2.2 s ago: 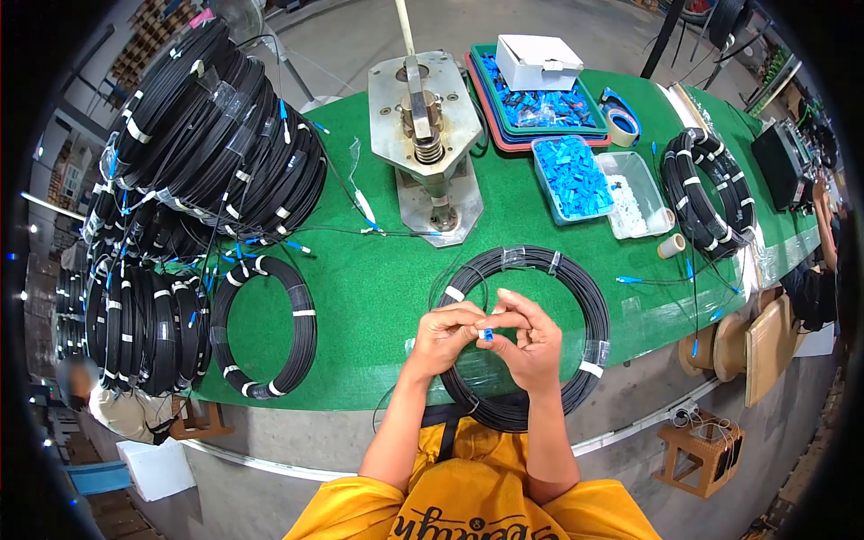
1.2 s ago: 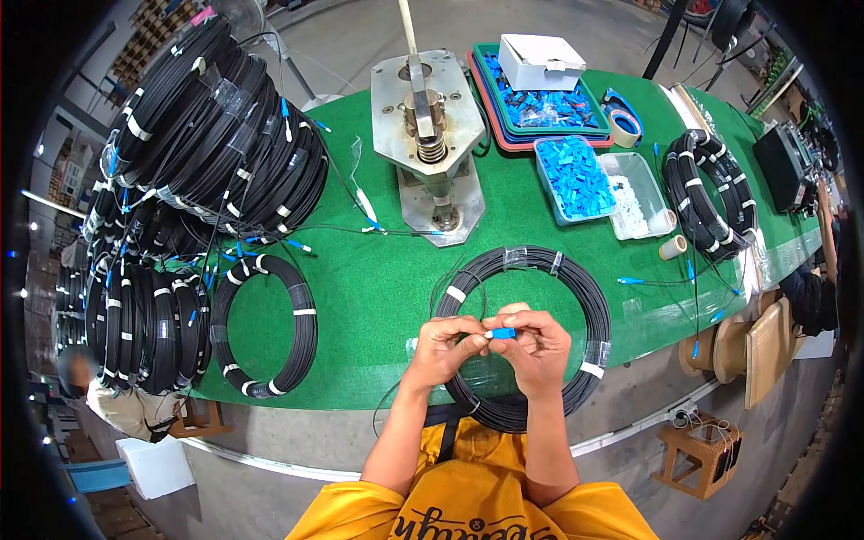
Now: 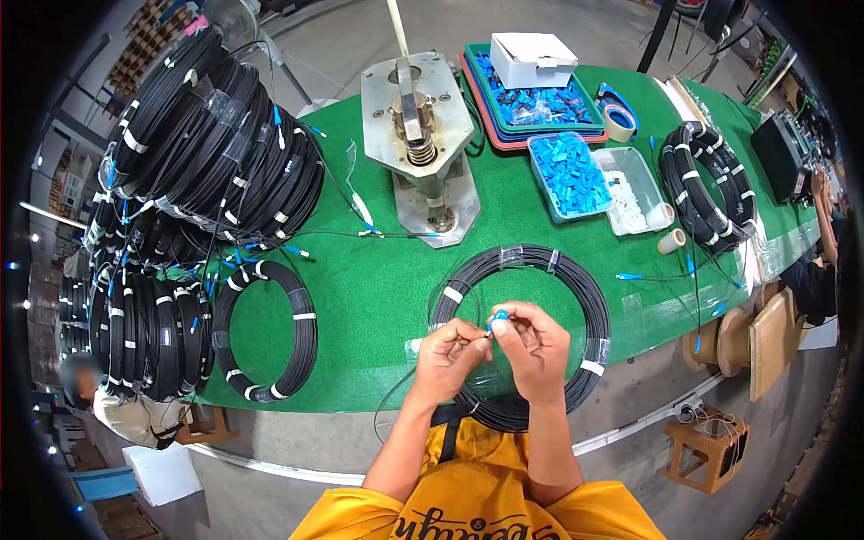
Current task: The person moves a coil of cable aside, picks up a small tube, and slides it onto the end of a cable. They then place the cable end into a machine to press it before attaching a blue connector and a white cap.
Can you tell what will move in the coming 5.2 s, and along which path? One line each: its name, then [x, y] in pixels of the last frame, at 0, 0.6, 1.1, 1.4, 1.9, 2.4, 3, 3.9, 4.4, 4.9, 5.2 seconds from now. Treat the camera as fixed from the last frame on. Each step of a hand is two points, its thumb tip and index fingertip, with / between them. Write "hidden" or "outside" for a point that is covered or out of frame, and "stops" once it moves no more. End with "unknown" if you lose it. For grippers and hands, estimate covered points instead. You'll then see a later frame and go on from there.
blue connector housing: [499, 317] [496, 317] [500, 314] [501, 312] [504, 306] [505, 303] [535, 303] [520, 311] [521, 313] [523, 323] [527, 321]
left hand: [485, 344]/[483, 341] [482, 335]/[479, 340] [486, 335]/[483, 338] [485, 334]/[482, 337] [489, 334]/[488, 336] [490, 326]/[488, 329] [500, 344]/[500, 329] [490, 324]/[492, 307] [491, 327]/[494, 316] [491, 332]/[494, 321] [499, 334]/[501, 319]
right hand: [495, 327]/[496, 309] [491, 328]/[490, 311] [495, 327]/[495, 309] [497, 323]/[496, 305] [503, 312]/[505, 297] [502, 314]/[498, 295] [547, 296]/[538, 283] [528, 314]/[529, 298] [526, 315]/[526, 302] [525, 327]/[526, 309] [525, 330]/[527, 310]

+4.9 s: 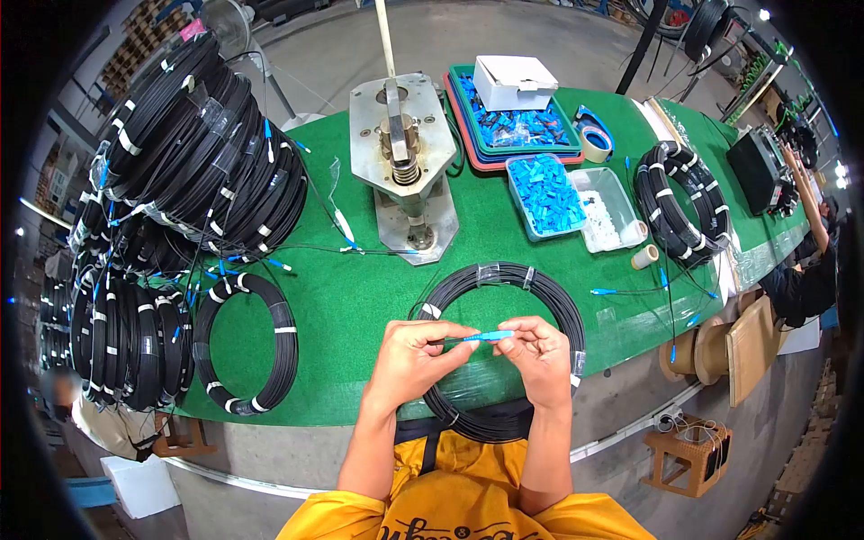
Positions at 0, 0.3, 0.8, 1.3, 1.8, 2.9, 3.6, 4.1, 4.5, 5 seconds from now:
coil of black cable: [497, 352] [498, 353] [501, 353] [503, 350] [509, 345] [531, 337] [536, 316] [559, 302] [577, 279] [573, 281]
blue connector housing: [501, 335] [504, 334] [506, 338] [504, 342] [506, 344] [565, 286] [557, 269] [602, 274] [608, 257] [596, 261]
left hand: [470, 344]/[473, 334] [478, 346]/[480, 332] [478, 349]/[478, 337] [476, 354]/[473, 340] [480, 357]/[478, 344] [541, 297]/[543, 288] [544, 264]/[546, 259] [583, 271]/[590, 260] [594, 261]/[598, 248] [590, 263]/[590, 253]
right hand: [503, 339]/[504, 322] [503, 342]/[504, 323] [501, 342]/[501, 332] [492, 348]/[494, 337] [496, 350]/[495, 338] [560, 293]/[559, 277] [560, 263]/[564, 250] [600, 267]/[604, 256] [606, 256]/[606, 247] [632, 230]/[634, 212]

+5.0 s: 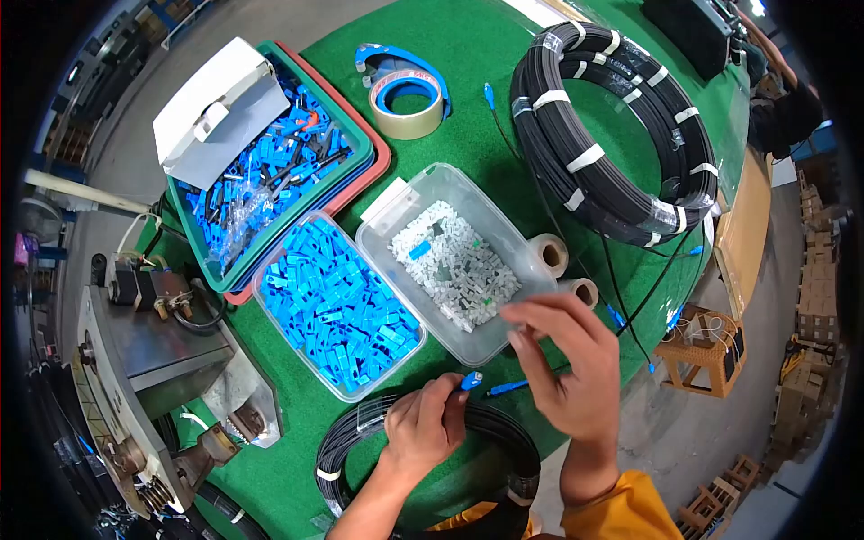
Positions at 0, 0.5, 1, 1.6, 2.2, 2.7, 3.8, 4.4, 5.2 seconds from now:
coil of black cable: [428, 468] [425, 468] [427, 470] [425, 478] [414, 494] [415, 493] [416, 494] [420, 494] [417, 517]
blue connector housing: [471, 381] [478, 371] [477, 364] [470, 370] [458, 392] [462, 392] [453, 381] [455, 379] [469, 444]
small white cap: hidden hidden hidden [480, 353] [463, 395] [466, 396] [456, 372] [458, 371] hidden
left hand: [461, 388]/[453, 378] [465, 382]/[457, 371] [458, 380]/[453, 370] [457, 381]/[452, 364] [445, 400]/[442, 397] [451, 399]/[445, 397] [444, 402]/[440, 387] [448, 399]/[442, 386] [363, 494]/[309, 472]
right hand: [519, 336]/[513, 304] [488, 305]/[480, 292] [483, 309]/[479, 308] [490, 363]/[501, 349] [474, 397]/[479, 377] [479, 397]/[480, 387] [447, 396]/[458, 364] [449, 393]/[457, 374] [491, 453]/[489, 444]

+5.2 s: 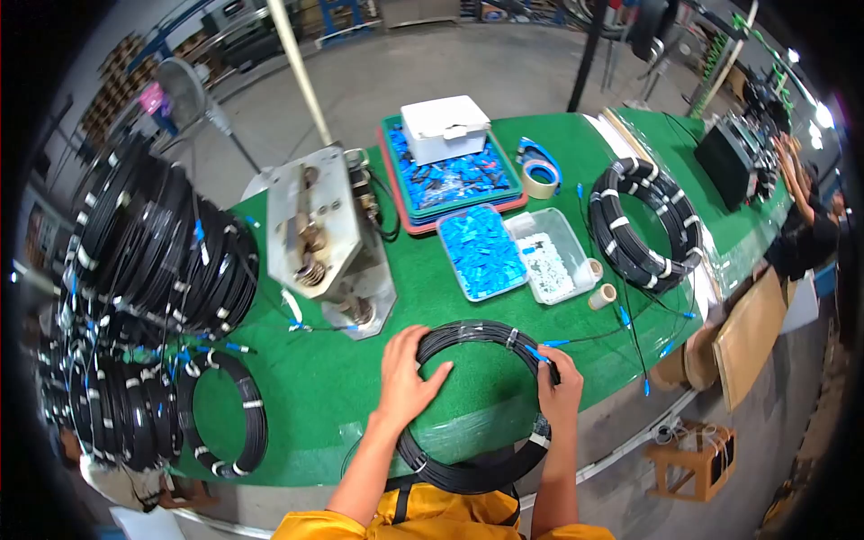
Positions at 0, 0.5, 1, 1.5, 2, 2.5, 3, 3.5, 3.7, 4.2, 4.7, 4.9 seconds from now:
coil of black cable: [475, 405] [470, 409] [378, 403] [320, 408] [344, 367] [369, 358] [375, 427] [398, 415] [401, 418] stops
blue connector housing: [532, 351] [544, 335] [537, 352] [474, 401] [478, 394] [491, 395] [494, 471] [495, 462] [506, 467] [507, 465] [499, 470] [482, 483]
left hand: [448, 366]/[426, 329] [405, 410]/[384, 377] [302, 431]/[277, 379] [297, 391]/[304, 344] [241, 350]/[277, 326] [302, 384]/[297, 354] [299, 411]/[301, 409] [327, 395]/[324, 395] [330, 392]/[319, 386] [313, 375]/[319, 382] [339, 378]/[323, 366] [347, 370]/[331, 353]
right hand: [543, 363]/[544, 352] [523, 365]/[538, 346] [479, 378]/[510, 360] [462, 390]/[513, 323] [407, 320]/[421, 280] [442, 321]/[460, 290] [440, 403]/[465, 376] [457, 375]/[469, 352] [464, 383]/[476, 360] [461, 382]/[473, 355] [464, 384]/[475, 355] [470, 399]/[485, 373]

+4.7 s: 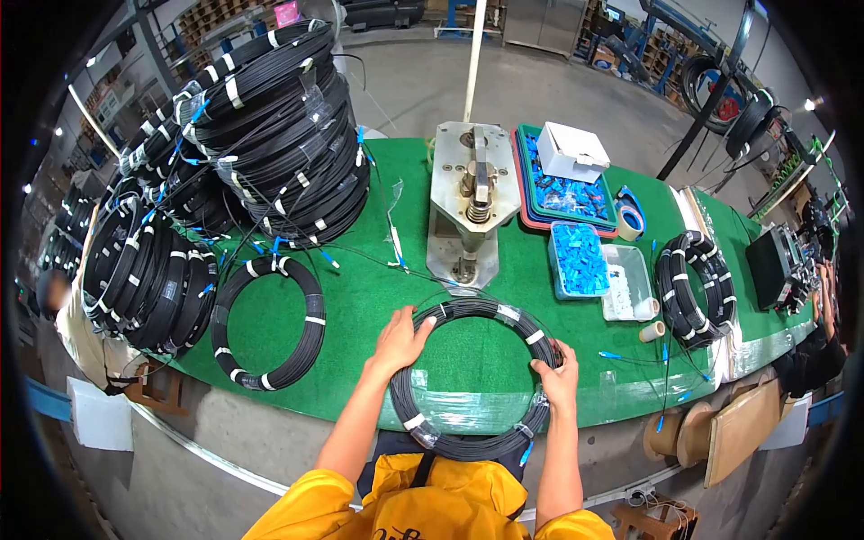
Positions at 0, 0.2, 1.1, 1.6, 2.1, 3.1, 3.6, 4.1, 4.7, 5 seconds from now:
blue connector housing: [524, 459] [504, 467] [485, 477] [475, 478] stops
left hand: [430, 321]/[411, 307] [445, 316]/[428, 297] [421, 317]/[420, 308] [455, 292]/[454, 286] [453, 295]/[453, 286] [455, 290]/[455, 282] [456, 275]/[455, 270] stops
right hand: [534, 363]/[550, 342] [536, 378]/[554, 359] [476, 312]/[479, 290] [490, 311]/[501, 298] [501, 315]/[515, 300] [481, 289]/[484, 283] [484, 276]/[484, 275] stops

